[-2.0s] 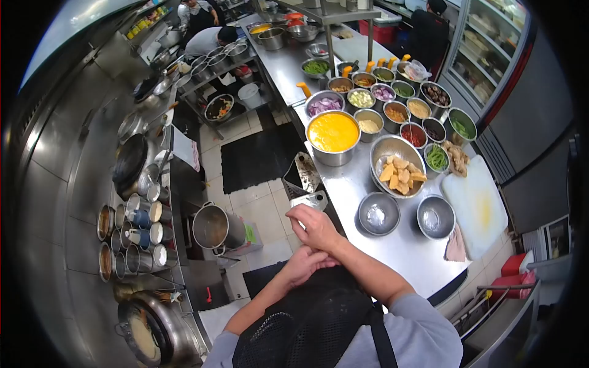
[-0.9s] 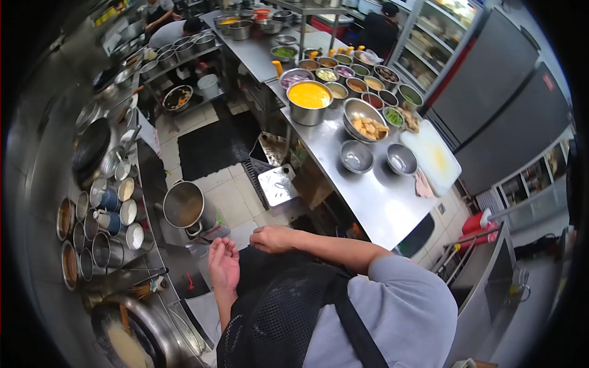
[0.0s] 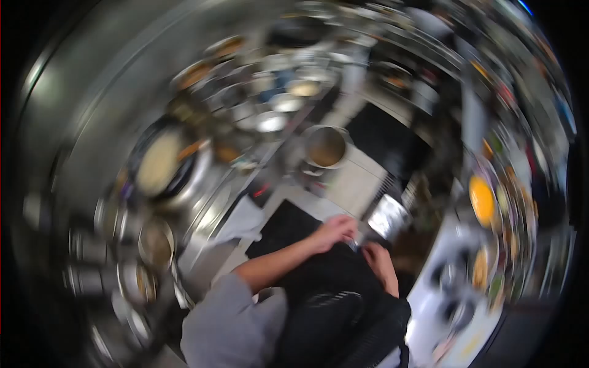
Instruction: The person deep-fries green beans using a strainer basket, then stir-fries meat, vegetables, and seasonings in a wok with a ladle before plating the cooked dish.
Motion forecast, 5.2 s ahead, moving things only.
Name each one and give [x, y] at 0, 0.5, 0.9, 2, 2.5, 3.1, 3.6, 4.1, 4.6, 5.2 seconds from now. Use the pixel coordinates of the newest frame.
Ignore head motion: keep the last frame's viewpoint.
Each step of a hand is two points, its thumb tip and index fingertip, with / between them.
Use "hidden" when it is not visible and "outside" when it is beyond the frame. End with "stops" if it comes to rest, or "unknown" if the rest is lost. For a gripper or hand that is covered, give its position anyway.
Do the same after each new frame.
wire strainer basket with wooden handle: [164, 161] [164, 161] [164, 161] [151, 155] [157, 152] [161, 158] stops
steel colander bowl: [482, 267] [482, 267] [482, 267] [482, 267] [482, 267] [482, 267] [482, 267] [482, 267] [482, 267] [491, 291]
fried tofu pieces: [480, 270] [480, 270] [480, 270] [480, 270] [480, 270] [480, 270] [480, 270] [480, 270] [480, 270] [494, 293]
left hand: [354, 223]/[355, 226] [295, 229]/[294, 228] [236, 244]/[236, 244] [217, 220]/[216, 220] [220, 221]/[218, 221] [223, 227]/[222, 226] [236, 246]/[235, 245] [258, 230]/[257, 228] [356, 240]/[355, 238] [448, 272]/[445, 264]
right hand: [365, 252]/[364, 249] [336, 243]/[336, 237] [231, 196]/[233, 193] [176, 144]/[176, 145] [182, 142]/[182, 144] [180, 144]/[185, 157] [257, 169]/[262, 172] [417, 249]/[415, 251] [477, 273]/[471, 272] [492, 312]/[488, 314]

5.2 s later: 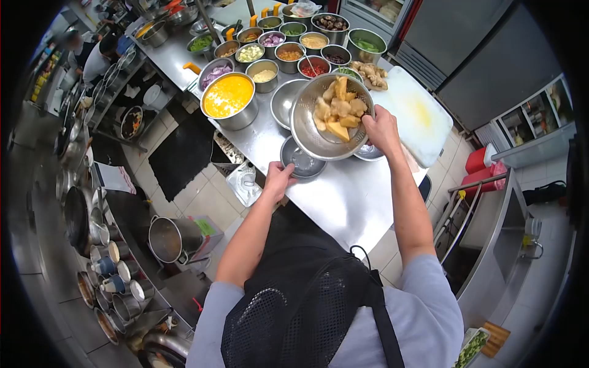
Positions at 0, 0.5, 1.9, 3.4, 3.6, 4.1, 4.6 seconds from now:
steel colander bowl: [332, 116] [317, 128] [325, 86] [297, 97] stops
small steel bowl: [303, 158] [309, 156] [287, 158] [274, 171] [262, 173] [188, 171] [160, 153]
fried tofu pieces: [339, 109] [315, 147] [287, 156] [273, 170] [262, 170] [188, 170] [161, 150]
left hand: [294, 164]/[286, 163] [298, 163]/[288, 156] [276, 174]/[267, 166] [250, 195]/[242, 187] [225, 236]/[219, 235] [217, 289]/[220, 293] [186, 275]/[185, 274]
right hand: [368, 115]/[369, 119] [344, 136]/[345, 130] [349, 105]/[348, 104] [293, 176]/[296, 174] [282, 176]/[286, 174] [207, 176]/[210, 173] [174, 156]/[177, 155]

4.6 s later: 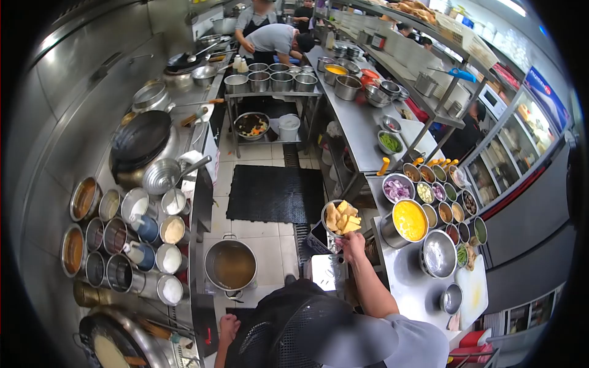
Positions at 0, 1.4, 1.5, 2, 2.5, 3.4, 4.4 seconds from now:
wire strainer basket with wooden handle: [111, 353] [111, 353] [111, 353] [111, 353] [111, 353] [113, 358] [101, 362]
small steel bowl: [341, 219] [364, 101] [364, 101] hidden hidden hidden hidden
fried tofu pieces: [342, 217] [364, 102] [364, 102] hidden hidden hidden hidden
left hand: [237, 314]/[234, 312] [244, 254]/[241, 255] [246, 267]/[242, 267] [264, 350]/[264, 351] outside outside outside
right hand: [348, 232]/[348, 232] [298, 185]/[297, 190] [285, 211]/[287, 216] [252, 265]/[251, 265] [131, 364]/[143, 366] [129, 366]/[131, 364] outside

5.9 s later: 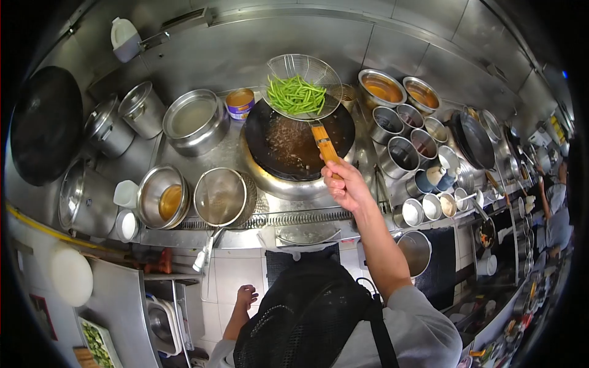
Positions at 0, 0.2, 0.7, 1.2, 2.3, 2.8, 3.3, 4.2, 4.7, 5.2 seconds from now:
wire strainer basket with wooden handle: [304, 89] [304, 115] [316, 129] [440, 109] [475, 174] [497, 165] [484, 166] [479, 166] [410, 102] [170, 198]
green beans: [295, 96] [298, 118] [307, 132] [427, 109] [461, 180] stops
left hand: [253, 287]/[252, 284] [253, 286]/[252, 284] [256, 277]/[256, 280] [283, 271]/[281, 273] [318, 269]/[318, 267] [319, 267]/[316, 262] [310, 276]/[307, 272] [309, 272]/[307, 269] [307, 269]/[303, 267] [272, 296]/[272, 303]
right hand: [331, 164]/[323, 156] [323, 176]/[324, 176] [331, 187]/[333, 185] [455, 174]/[455, 176] [484, 216]/[488, 206] [491, 212]/[498, 205] [486, 216]/[493, 204] [486, 215]/[491, 204] [433, 200]/[432, 194] [211, 224]/[214, 230]

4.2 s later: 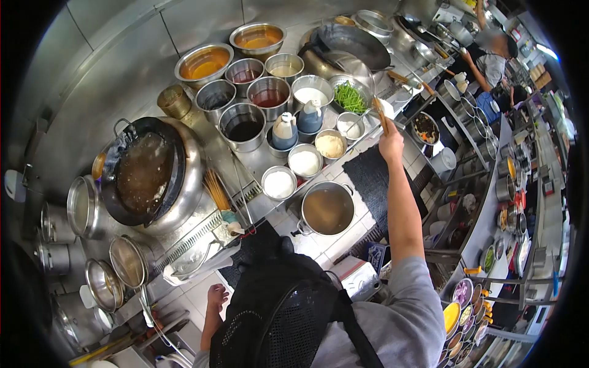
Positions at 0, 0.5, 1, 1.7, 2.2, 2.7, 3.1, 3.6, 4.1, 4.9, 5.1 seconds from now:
wire strainer basket with wooden handle: [350, 78] [169, 94] [93, 295] hidden hidden hidden hidden hidden hidden hidden hidden
steel bowl with meat and seasonings: hidden hidden hidden hidden [499, 249] [499, 249] [499, 249] [499, 249] [500, 248] [487, 234] [487, 234]
left hand: [223, 286]/[222, 283] [220, 284]/[217, 283] [212, 318]/[216, 323] [238, 288]/[235, 293] [345, 258]/[338, 261] [404, 217]/[401, 214] [429, 155]/[426, 151] [445, 159]/[443, 159] [474, 156]/[473, 156] [513, 217]/[512, 221] [502, 269]/[501, 274]
right hand: [387, 136]/[387, 118] [250, 186]/[250, 176] [118, 299]/[125, 301] [312, 261]/[310, 260] [410, 285]/[406, 283] [465, 225]/[463, 223] [467, 194]/[466, 195] [482, 184]/[480, 185] [498, 242]/[495, 244] [484, 222]/[480, 223] [455, 221]/[450, 223]

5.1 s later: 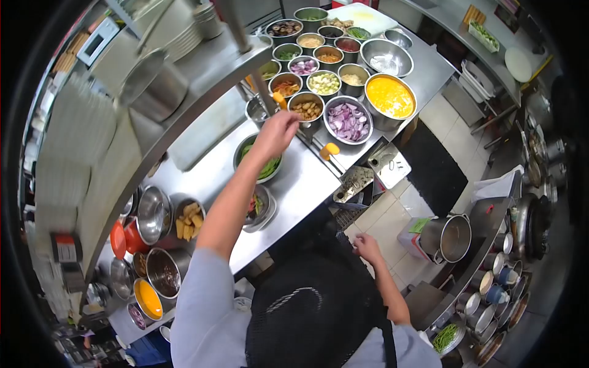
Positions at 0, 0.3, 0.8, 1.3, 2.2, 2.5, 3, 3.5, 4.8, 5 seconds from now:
long steel ladle: hidden hidden hidden hidden outside outside outside [484, 364] outside outside
left hand: [298, 126]/[299, 119] [311, 113]/[313, 104] [309, 110]/[307, 105] [249, 185]/[243, 179] [377, 306]/[378, 302] [386, 357]/[393, 358] [423, 349]/[430, 348] [428, 357]/[437, 356] outside outside
right hand: [355, 239]/[355, 236] [392, 236]/[392, 235] [390, 228]/[391, 225] [386, 217]/[386, 215] outside outside outside outside outside outside

